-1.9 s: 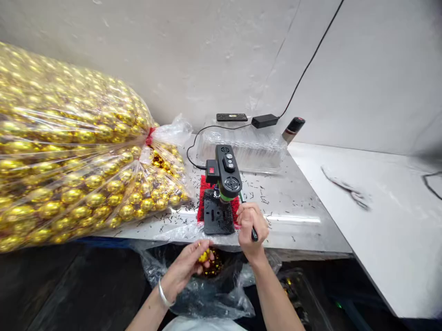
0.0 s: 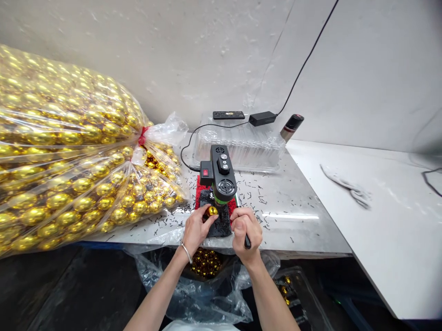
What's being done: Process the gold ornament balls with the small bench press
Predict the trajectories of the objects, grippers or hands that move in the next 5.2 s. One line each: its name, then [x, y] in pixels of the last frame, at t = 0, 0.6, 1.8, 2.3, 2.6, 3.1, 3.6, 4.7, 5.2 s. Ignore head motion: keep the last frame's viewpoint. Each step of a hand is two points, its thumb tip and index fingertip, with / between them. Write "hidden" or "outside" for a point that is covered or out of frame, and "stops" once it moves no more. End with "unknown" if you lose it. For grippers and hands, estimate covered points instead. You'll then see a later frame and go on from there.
black press lever handle: [247, 241] [242, 243] [249, 239] [248, 239] [247, 239] [247, 239] [247, 239] [248, 240] [255, 232]
gold ornament ball: [213, 212] [216, 213] [209, 276] hidden hidden hidden hidden hidden hidden
gold ornament ball: hidden hidden hidden hidden hidden hidden [173, 194] [204, 216] [213, 213]
gold ornament ball: hidden hidden hidden hidden hidden hidden [163, 208] [195, 229] [204, 219]
left hand: [218, 216]/[213, 206] [222, 218]/[219, 208] [198, 242]/[201, 231] [181, 180]/[181, 175] [185, 186]/[183, 182] [190, 184]/[186, 182] [169, 193]/[174, 191] [204, 214]/[202, 211] [217, 215]/[214, 206]
right hand: [239, 221]/[232, 231] [237, 228]/[229, 234] [242, 218]/[234, 232] [240, 218]/[232, 231] [240, 218]/[232, 231] [240, 219]/[233, 233] [240, 219]/[232, 231] [240, 219]/[233, 232] [244, 210]/[237, 225]

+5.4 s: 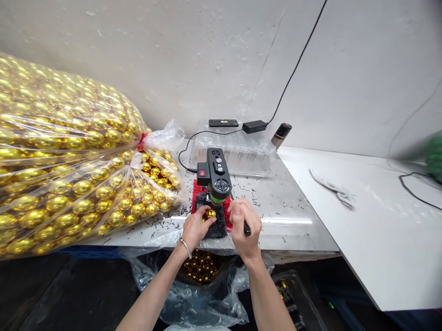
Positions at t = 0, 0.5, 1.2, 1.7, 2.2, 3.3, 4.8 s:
black press lever handle: [247, 228] [238, 239] [245, 233] [244, 234] [243, 235] [232, 239] [242, 234]
gold ornament ball: hidden hidden hidden [195, 287] [200, 215] [213, 215] hidden
left hand: [215, 218]/[212, 209] [216, 218]/[211, 209] [214, 218]/[210, 208] [202, 264]/[205, 271] [207, 217]/[204, 210] [215, 218]/[213, 210] [182, 189]/[180, 180]
right hand: [238, 209]/[231, 222] [233, 223]/[227, 232] [237, 214]/[231, 226] [235, 215]/[230, 228] [236, 216]/[230, 229] [230, 228]/[223, 233] [235, 216]/[229, 228]

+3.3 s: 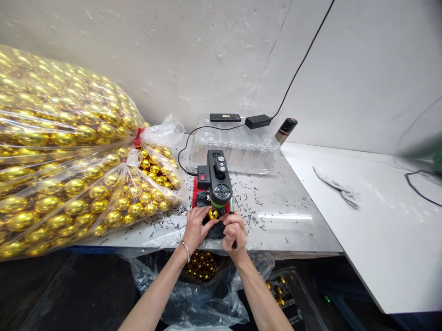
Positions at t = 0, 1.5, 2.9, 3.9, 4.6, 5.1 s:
black press lever handle: [234, 242] [245, 239] [245, 240] [250, 237] [239, 243] [237, 243]
gold ornament ball: hidden hidden [197, 216] [211, 212] [213, 214] [214, 213]
left hand: [216, 218]/[214, 209] [181, 187]/[180, 177] [196, 213]/[197, 211] [217, 215]/[212, 206] [217, 218]/[216, 212] [217, 218]/[215, 210]
right hand: [232, 230]/[224, 235] [237, 219]/[231, 232] [237, 219]/[231, 233] [240, 215]/[232, 227] [233, 229]/[226, 235] [233, 228]/[225, 234]

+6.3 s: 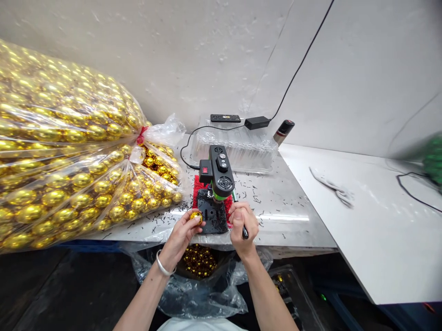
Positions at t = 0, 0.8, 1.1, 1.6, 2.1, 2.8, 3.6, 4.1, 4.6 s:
black press lever handle: [244, 232] [243, 233] [244, 233] [239, 235] [235, 234] [246, 230] [243, 230] [244, 231] [252, 223]
gold ornament ball: [196, 217] [212, 209] [213, 207] [213, 210] [214, 209] hidden hidden hidden hidden
gold ornament ball: hidden hidden hidden hidden hidden hidden [176, 175] [200, 213] [206, 210]
left hand: [202, 217]/[199, 212] [216, 212]/[214, 203] [215, 212]/[214, 204] [217, 216]/[216, 206] [217, 216]/[216, 206] [193, 224]/[198, 215] [183, 179]/[182, 173] [199, 209]/[202, 210] [208, 208]/[206, 204]
right hand: [237, 212]/[232, 225] [236, 215]/[230, 226] [236, 215]/[230, 226] [235, 220]/[227, 228] [232, 222]/[225, 229] [239, 209]/[232, 224] [238, 212]/[231, 224] [237, 212]/[231, 225] [242, 202]/[237, 217]

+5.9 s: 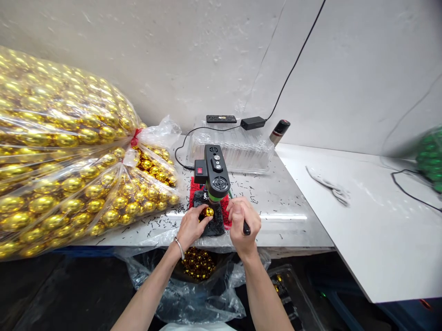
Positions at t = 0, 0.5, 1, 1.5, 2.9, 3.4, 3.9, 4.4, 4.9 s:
black press lever handle: [246, 227] [234, 238] [230, 237] [244, 230] [246, 230] [244, 232] [242, 235] [234, 239] [232, 237]
gold ornament ball: [209, 212] [210, 212] [211, 211] [207, 264] hidden hidden hidden hidden hidden
gold ornament ball: hidden hidden hidden [190, 283] [208, 212] stops
left hand: [211, 216]/[210, 206] [213, 216]/[213, 210] [212, 216]/[212, 208] [207, 256]/[208, 261] [211, 214]/[208, 205] stops
right hand: [237, 207]/[230, 222] [230, 224]/[222, 231] [228, 225]/[221, 231] [236, 209]/[229, 224] [236, 209]/[230, 223] [236, 211]/[229, 225] [234, 217]/[226, 227] [231, 226]/[222, 231] [229, 224]/[222, 231]

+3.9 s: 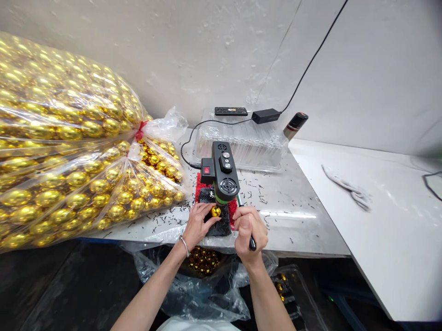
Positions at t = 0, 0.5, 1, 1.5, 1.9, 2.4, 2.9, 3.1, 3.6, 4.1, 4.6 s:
black press lever handle: [252, 242] [242, 243] [240, 242] [254, 239] [251, 238] [250, 239] [250, 241] [250, 240] [253, 239] [255, 239] [241, 243]
gold ornament ball: hidden hidden hidden hidden hidden [171, 168] [202, 211] [202, 209] [208, 210] [215, 211] [217, 212]
left hand: [219, 217]/[217, 206] [218, 217]/[218, 206] [218, 216]/[217, 205] [212, 258]/[210, 238] [177, 176]/[176, 172] [180, 171]/[179, 166] [203, 210]/[202, 202] [204, 210]/[204, 203] [212, 212]/[209, 202] [218, 215]/[215, 204] [218, 215]/[216, 206]
right hand: [243, 221]/[234, 232] [239, 230]/[229, 234] [237, 227]/[229, 234] [245, 215]/[238, 230] [244, 216]/[236, 231] [242, 218]/[234, 232] [242, 219]/[234, 232] [242, 219]/[235, 232] [245, 216]/[236, 230] [245, 216]/[237, 230] [238, 229]/[228, 233]

